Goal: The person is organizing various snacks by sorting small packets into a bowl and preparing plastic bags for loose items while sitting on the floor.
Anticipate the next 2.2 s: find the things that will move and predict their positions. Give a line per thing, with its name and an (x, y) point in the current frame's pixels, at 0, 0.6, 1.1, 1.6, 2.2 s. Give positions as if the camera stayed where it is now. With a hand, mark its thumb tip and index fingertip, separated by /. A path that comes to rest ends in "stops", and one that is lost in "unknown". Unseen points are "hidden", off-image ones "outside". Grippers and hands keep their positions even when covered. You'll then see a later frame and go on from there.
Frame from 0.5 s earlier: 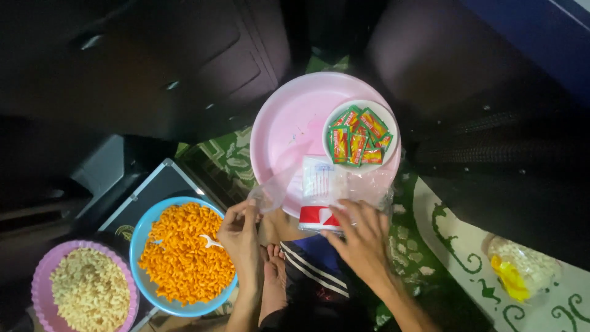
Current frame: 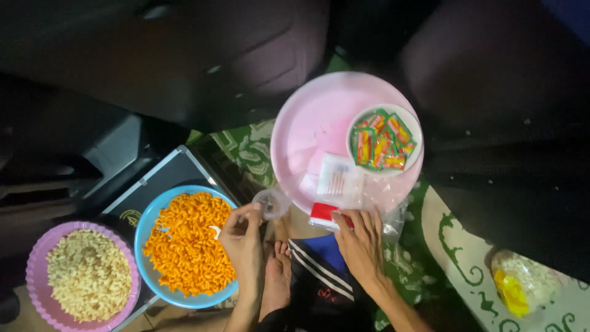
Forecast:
small clear plastic bag: (274, 201) (261, 203) (265, 200) (275, 201) (275, 207)
left hand: (255, 202)/(259, 205) (243, 209)/(249, 211) (246, 209)/(251, 211) (256, 211)/(261, 213) (256, 215)/(261, 215)
right hand: (337, 228)/(333, 211) (344, 224)/(341, 217) (341, 224)/(347, 214) (323, 239)/(331, 221) (328, 229)/(333, 213)

